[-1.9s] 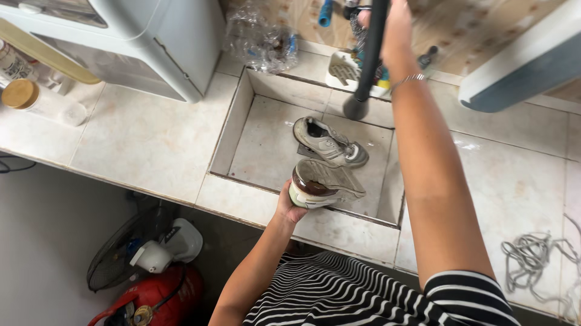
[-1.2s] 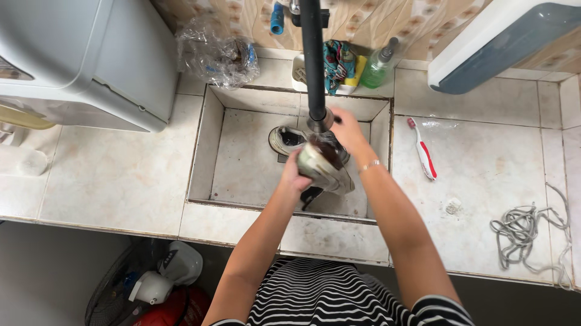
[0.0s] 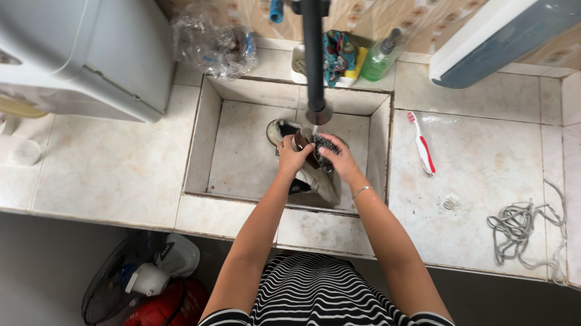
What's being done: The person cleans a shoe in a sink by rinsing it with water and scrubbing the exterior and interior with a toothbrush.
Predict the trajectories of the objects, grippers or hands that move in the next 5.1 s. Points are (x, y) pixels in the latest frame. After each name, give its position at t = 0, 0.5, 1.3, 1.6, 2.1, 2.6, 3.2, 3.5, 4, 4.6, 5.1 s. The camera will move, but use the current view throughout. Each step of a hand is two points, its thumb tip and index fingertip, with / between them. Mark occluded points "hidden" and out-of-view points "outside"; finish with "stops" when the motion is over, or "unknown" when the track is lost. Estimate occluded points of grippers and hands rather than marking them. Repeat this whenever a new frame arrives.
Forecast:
white sneaker with brown heel: (313, 170) (317, 173) (312, 175) (311, 177) (306, 169) (295, 165) (276, 169) (279, 169) (274, 170) (277, 160) (282, 157)
left hand: (313, 147)/(293, 137) (303, 143)/(303, 141) (294, 148)/(294, 148) (293, 149)/(294, 148) (290, 149)/(292, 148) (278, 146)/(276, 143) (261, 157)/(259, 150) (261, 160)/(254, 148) (262, 162)/(258, 150) (249, 151)/(246, 144) (258, 151)/(253, 143)
right hand: (322, 149)/(321, 136) (319, 143)/(323, 138) (303, 135)/(308, 135) (301, 134)/(304, 134) (309, 149)/(313, 148) (312, 149)/(318, 148) (291, 149)/(296, 149) (292, 147)/(295, 151) (288, 158)/(292, 161) (302, 132)/(304, 128) (318, 142)/(321, 146)

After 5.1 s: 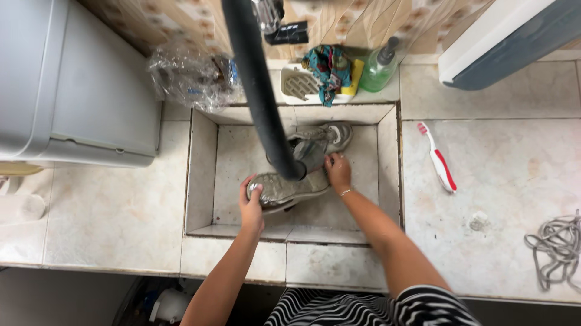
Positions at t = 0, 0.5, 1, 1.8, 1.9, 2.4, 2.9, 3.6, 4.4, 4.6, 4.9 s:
white sneaker with brown heel: (286, 188) (286, 185) (290, 192) (319, 178) (325, 174) (321, 167) (303, 179) (327, 184) (300, 183) (312, 184) (336, 171)
steel wool scrubber: hidden hidden hidden hidden hidden (523, 211) (524, 234) stops
left hand: (259, 186)/(254, 176) (261, 186)/(255, 175) (268, 192)/(263, 182) (313, 164)/(313, 160) (324, 160)/(319, 152) (315, 138)/(307, 140) (292, 149)/(293, 151) (332, 177)/(303, 156) (305, 191)/(263, 163) (315, 213)/(285, 161) (340, 191)/(321, 143)
right hand: (325, 160)/(329, 163) (318, 165)/(320, 167) (319, 175)/(321, 173) (328, 177)/(332, 181) (336, 178)/(340, 179) (518, 184)/(526, 190) (317, 185)/(316, 163) (331, 158)/(324, 143) (299, 170)/(295, 155) (318, 157)/(315, 150) (350, 148)/(338, 135)

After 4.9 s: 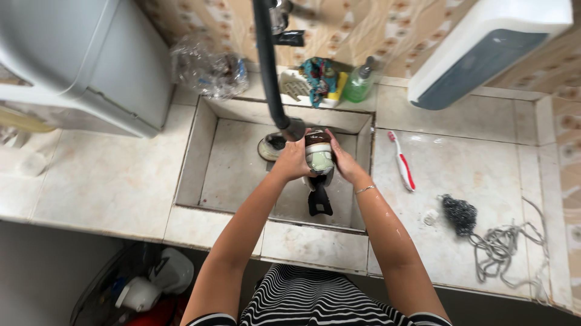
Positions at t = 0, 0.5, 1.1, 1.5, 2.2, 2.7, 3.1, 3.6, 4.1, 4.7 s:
white sneaker with brown heel: (319, 158) (277, 164) (261, 162) (263, 171) (282, 168) (308, 151) (329, 154) (305, 156) (269, 161) (312, 158)
left hand: (320, 174)/(309, 130) (254, 166)/(233, 153) (237, 173)/(215, 181) (257, 191)/(219, 185) (271, 191)/(234, 165) (269, 157)/(258, 148) (284, 155)/(299, 144) (272, 156)/(284, 146) (242, 169)/(249, 155) (303, 176)/(313, 181)
right hand: (333, 139)/(324, 130) (314, 162)/(320, 144) (317, 143)/(322, 134) (311, 142)/(311, 139) (325, 145)/(315, 145) (354, 148)/(353, 133) (367, 166)/(371, 151) (357, 166)/(353, 152) (308, 159)/(306, 137) (322, 149)/(329, 127)

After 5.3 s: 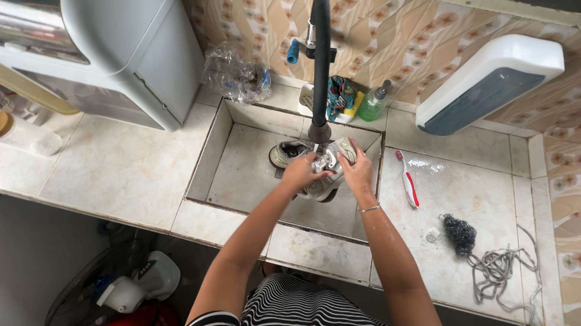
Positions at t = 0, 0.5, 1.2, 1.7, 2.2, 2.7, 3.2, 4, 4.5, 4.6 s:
white sneaker with brown heel: (327, 169) (322, 162) (314, 168) (301, 177) (298, 182) (322, 169) (296, 176) (314, 166) (302, 168) (293, 166)
left hand: (332, 177)/(316, 155) (323, 148)/(316, 155) (314, 172)/(294, 151) (294, 183)/(294, 164) (284, 184)/(286, 162) (325, 151)/(319, 132) (283, 172)/(271, 161) (326, 162)/(301, 142) (290, 157)/(274, 142) (275, 159)/(260, 142)
right hand: (339, 152)/(351, 137) (333, 140)/(345, 123) (318, 164)/(314, 144) (318, 167)/(303, 161) (306, 158)/(302, 163) (320, 166)/(331, 140) (309, 155)/(314, 142) (336, 144)/(331, 140) (328, 164)/(329, 154) (325, 162)/(324, 157)

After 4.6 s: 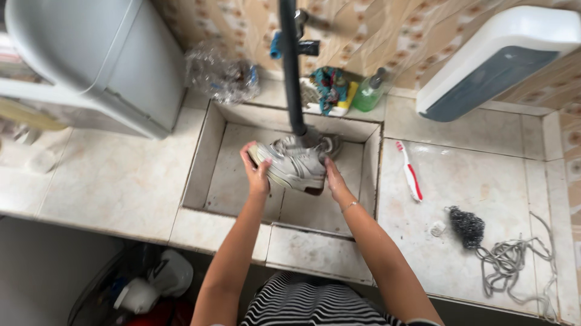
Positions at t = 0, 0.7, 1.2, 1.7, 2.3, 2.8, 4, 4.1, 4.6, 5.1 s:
white sneaker with brown heel: (290, 167) (281, 177) (312, 175) (314, 178) (266, 172) (265, 174) (295, 166) (305, 171) (324, 171) (308, 173)
left hand: (270, 162)/(254, 145) (251, 181)/(243, 164) (292, 185)/(285, 155) (292, 178)/(300, 166) (248, 215)/(244, 175) (236, 182)/(265, 183) (286, 209)/(278, 173) (290, 215)/(285, 177) (286, 180)/(299, 180) (298, 193)/(283, 161)
right hand: (324, 161)/(323, 155) (319, 170)/(321, 155) (353, 166)/(353, 158) (353, 165)/(348, 148) (321, 21)/(313, 35) (300, 157)/(304, 142) (329, 161)/(319, 148) (337, 162)/(315, 150) (341, 158)/(320, 152) (333, 172)/(327, 163)

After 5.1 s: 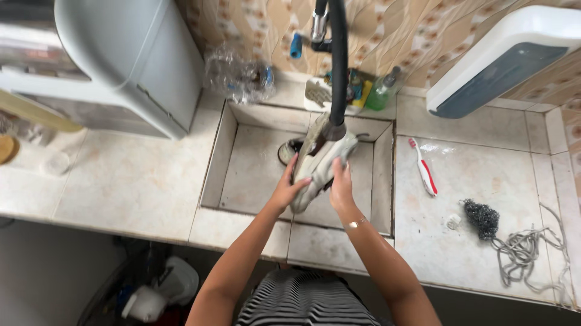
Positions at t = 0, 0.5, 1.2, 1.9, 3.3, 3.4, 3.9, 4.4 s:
white sneaker with brown heel: (320, 163) (319, 174) (349, 190) (353, 207) (335, 178) (329, 178) (329, 170) (339, 178)
black flexible faucet with spray head: (340, 65) (340, 65) (340, 65) (340, 65) (340, 65) (340, 65) (343, 61) (348, 73)
left hand: (312, 182)/(295, 153) (298, 165)/(320, 176) (310, 179)/(306, 161) (353, 211)/(355, 194) (335, 184)/(335, 177) (333, 180)/(331, 173) (331, 173)/(326, 171) (338, 185)/(335, 177)
right hand: (345, 161)/(337, 153) (348, 147)/(353, 140) (387, 199)/(405, 183) (367, 196)/(364, 191) (349, 23)/(339, 23) (344, 46)/(333, 44) (314, 142)/(324, 136) (333, 155)/(331, 142)

